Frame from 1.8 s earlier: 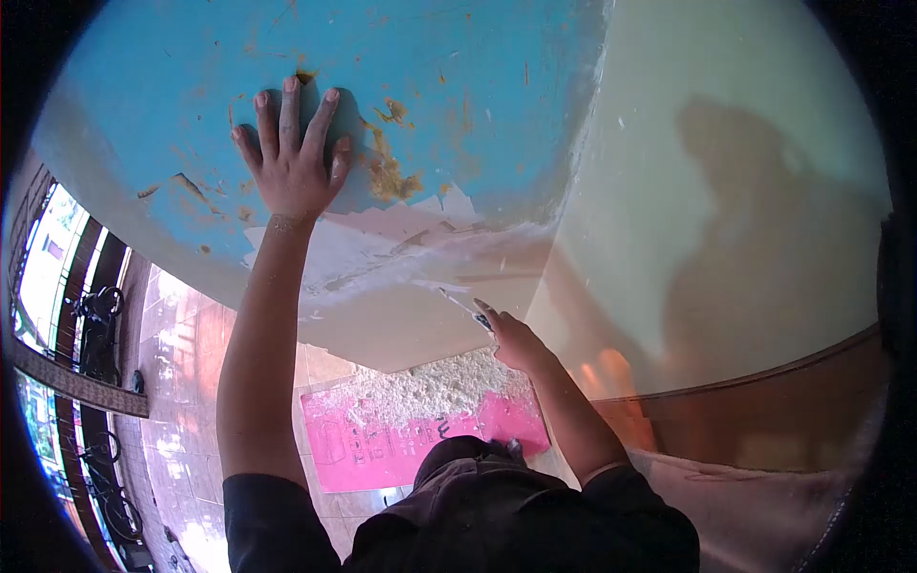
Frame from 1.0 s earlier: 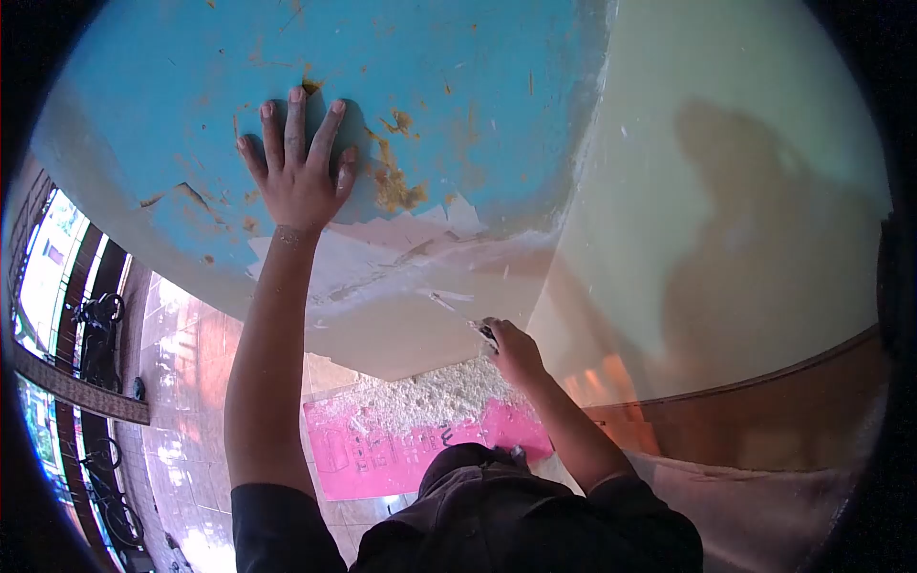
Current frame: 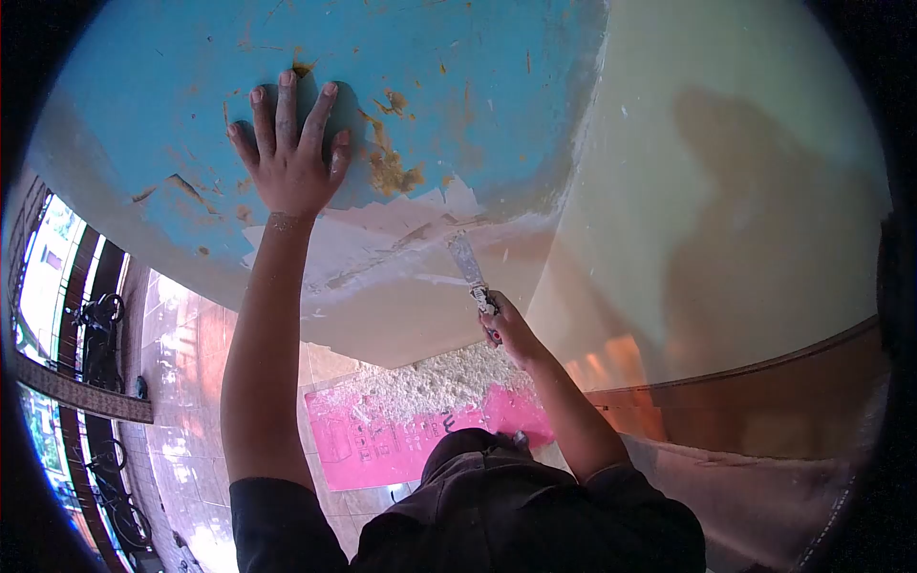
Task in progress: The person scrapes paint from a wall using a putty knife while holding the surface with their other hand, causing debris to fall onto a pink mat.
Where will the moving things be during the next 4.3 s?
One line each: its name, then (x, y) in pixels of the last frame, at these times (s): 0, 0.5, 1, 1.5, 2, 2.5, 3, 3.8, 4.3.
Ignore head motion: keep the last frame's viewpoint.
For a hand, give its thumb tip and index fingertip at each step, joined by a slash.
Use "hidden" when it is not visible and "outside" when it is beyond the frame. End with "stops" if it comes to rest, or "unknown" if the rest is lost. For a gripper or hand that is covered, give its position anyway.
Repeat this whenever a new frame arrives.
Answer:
metal putty knife: (477, 285) (476, 289) (479, 291) (484, 287) (490, 284) (493, 268) (503, 195) (531, 206) (479, 158)
right hand: (485, 308)/(474, 304) (491, 305)/(478, 309) (490, 317)/(478, 310) (482, 329)/(478, 307) (479, 318)/(483, 316) (501, 291)/(499, 283) (513, 234)/(513, 209) (526, 237)/(544, 213) (488, 200)/(482, 158)

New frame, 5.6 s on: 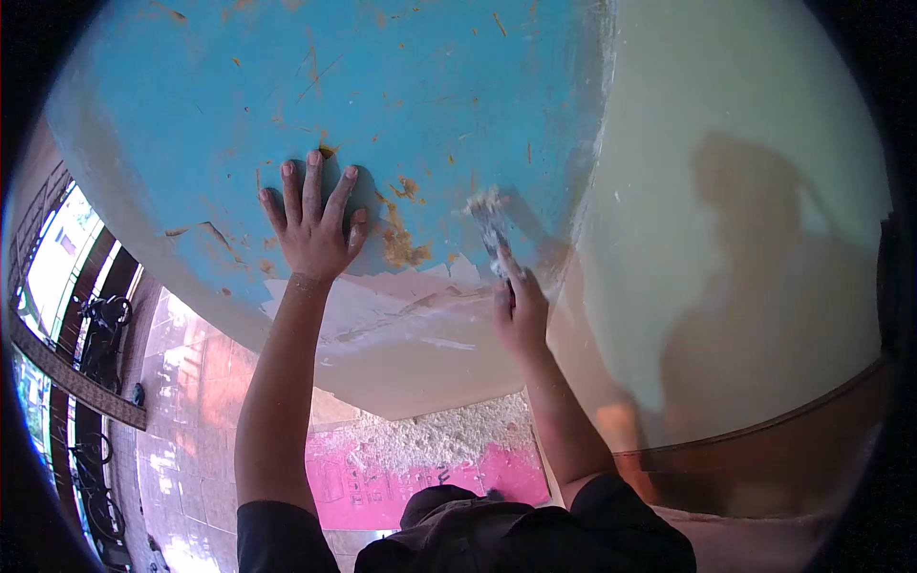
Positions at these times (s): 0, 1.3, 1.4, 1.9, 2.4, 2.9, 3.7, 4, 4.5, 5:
metal putty knife: (491, 238) (514, 212) (542, 214) (503, 195) (491, 352) (503, 372) (515, 334) (518, 357) (513, 321) (482, 321)
right hand: (498, 288)/(500, 249) (518, 248)/(522, 211) (530, 250)/(544, 215) (510, 243)/(514, 197) (490, 376)/(502, 346) (502, 381)/(505, 384) (518, 343)/(516, 349) (520, 366)/(519, 372) (512, 329)/(511, 338) (479, 335)/(484, 343)

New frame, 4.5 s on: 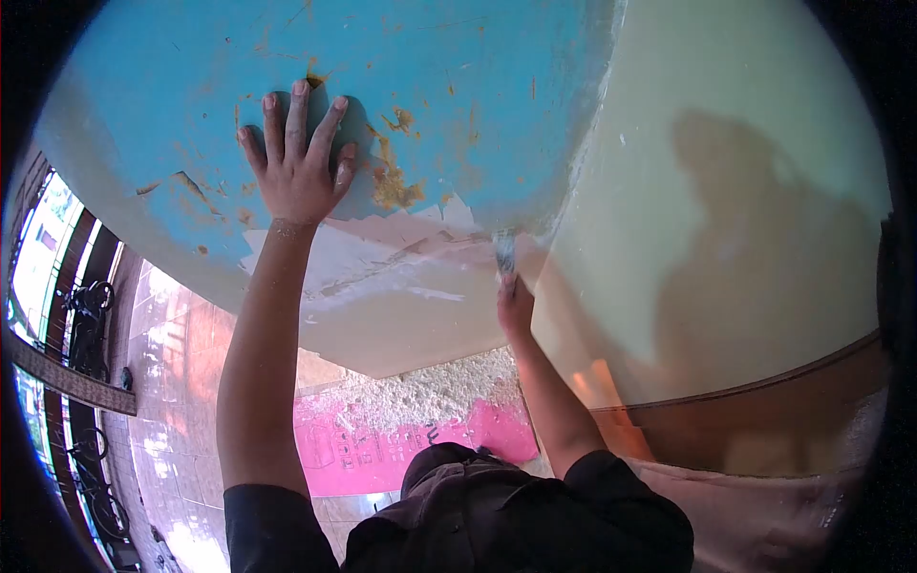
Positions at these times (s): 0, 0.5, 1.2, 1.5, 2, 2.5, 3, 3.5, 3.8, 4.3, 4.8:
metal putty knife: (506, 268) (475, 267) (493, 297) (469, 241) (452, 202) (466, 279) (467, 316) (454, 274) (451, 294) (444, 311) (420, 274)
right hand: (506, 275)/(504, 285) (473, 281)/(477, 291) (495, 310)/(494, 317) (473, 258)/(475, 265) (455, 222)/(458, 228) (467, 292)/(469, 297) (466, 322)/(469, 328) (454, 288)/(460, 294) (453, 306)/(458, 313) (445, 323)/(452, 327) (422, 288)/(428, 294)

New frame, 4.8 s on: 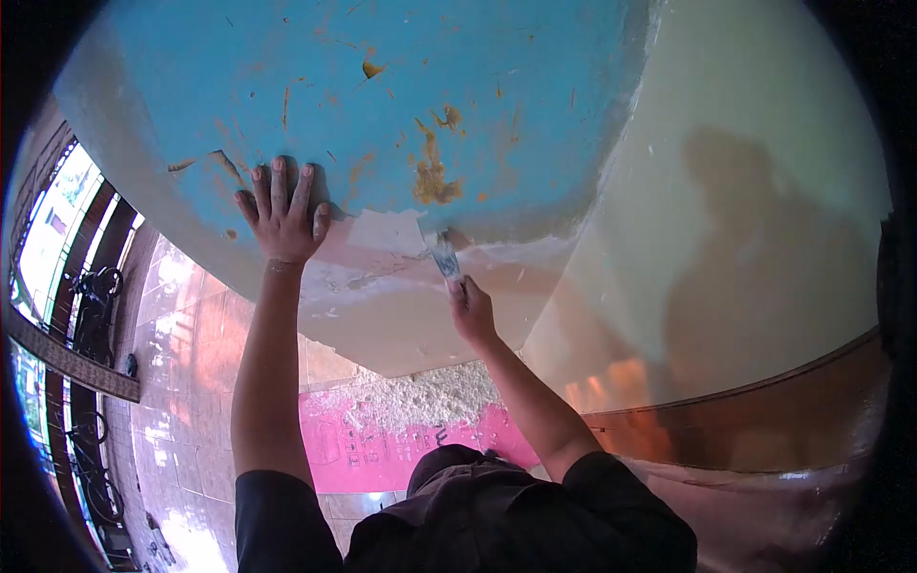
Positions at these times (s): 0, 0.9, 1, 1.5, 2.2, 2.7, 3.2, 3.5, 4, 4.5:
metal putty knife: (450, 269) (502, 331) (505, 295) (504, 332) (496, 265) (503, 336) (504, 312) (497, 279) (518, 335) (537, 284)
right hand: (452, 284)/(457, 290) (499, 334)/(500, 341) (506, 309)/(505, 319) (501, 341)/(505, 342) (488, 278)/(499, 274) (499, 344)/(508, 336) (499, 325)/(507, 320) (494, 293)/(501, 289) (512, 343)/(517, 339) (531, 296)/(535, 294)

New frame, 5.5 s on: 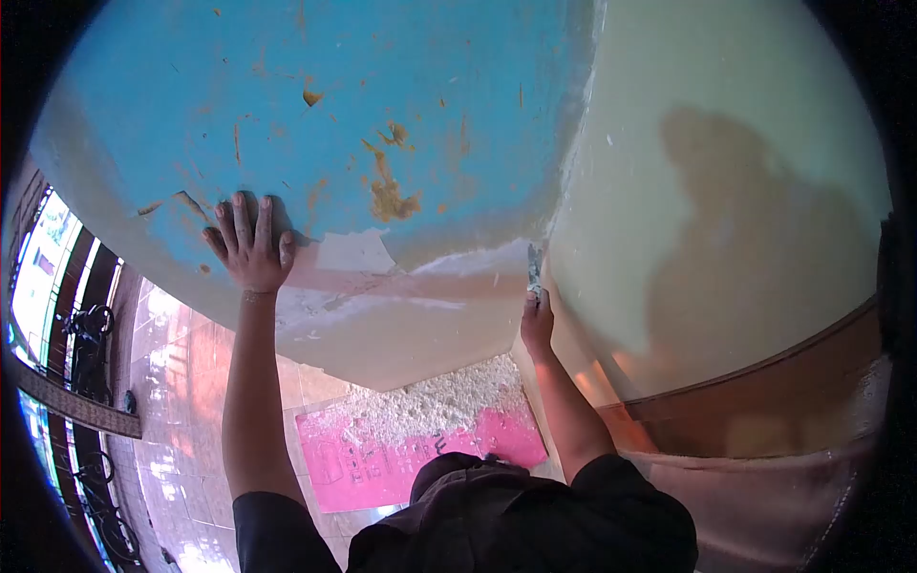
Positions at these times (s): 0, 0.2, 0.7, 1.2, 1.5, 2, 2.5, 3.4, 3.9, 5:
metal putty knife: (534, 279) (545, 243) (541, 241) (557, 203) (547, 112) (413, 176) (528, 150) (455, 344) (416, 290) (394, 262)
right hand: (533, 293)/(535, 293) (539, 259)/(548, 250) (532, 258)/(541, 250) (549, 219)/(558, 211) (545, 138)/(546, 148) (432, 210)/(440, 180) (513, 177)/(525, 155) (448, 361)/(462, 356) (405, 308)/(421, 304) (379, 282)/(397, 267)

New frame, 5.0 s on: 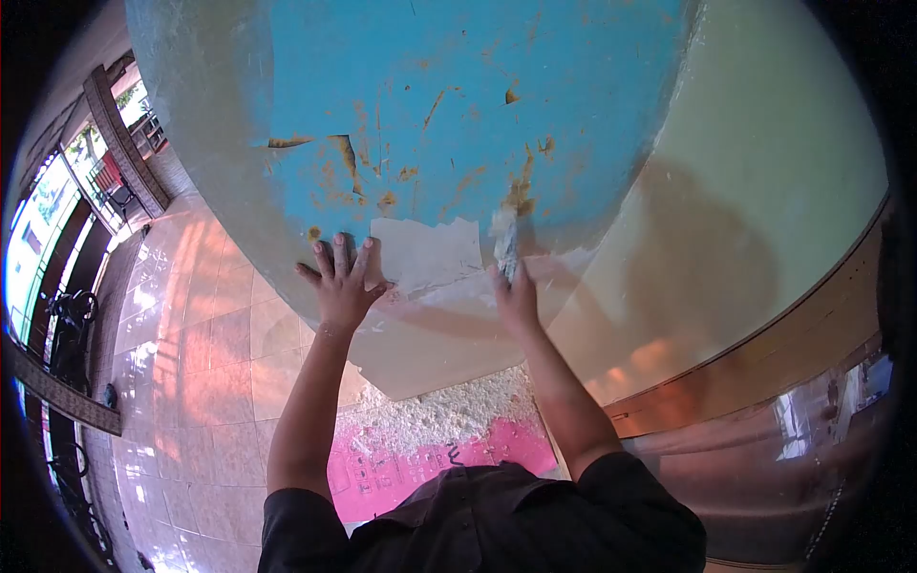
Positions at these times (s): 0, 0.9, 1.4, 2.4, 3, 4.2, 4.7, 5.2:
metal putty knife: (506, 252) (482, 287) (481, 285) (478, 273) (506, 285) (485, 342) (478, 311) (534, 300)
right hand: (493, 269)/(504, 258) (473, 304)/(482, 298) (476, 305)/(486, 301) (470, 297)/(482, 286) (495, 301)/(505, 296) (475, 353)/(480, 356) (472, 307)/(463, 321) (534, 298)/(522, 319)

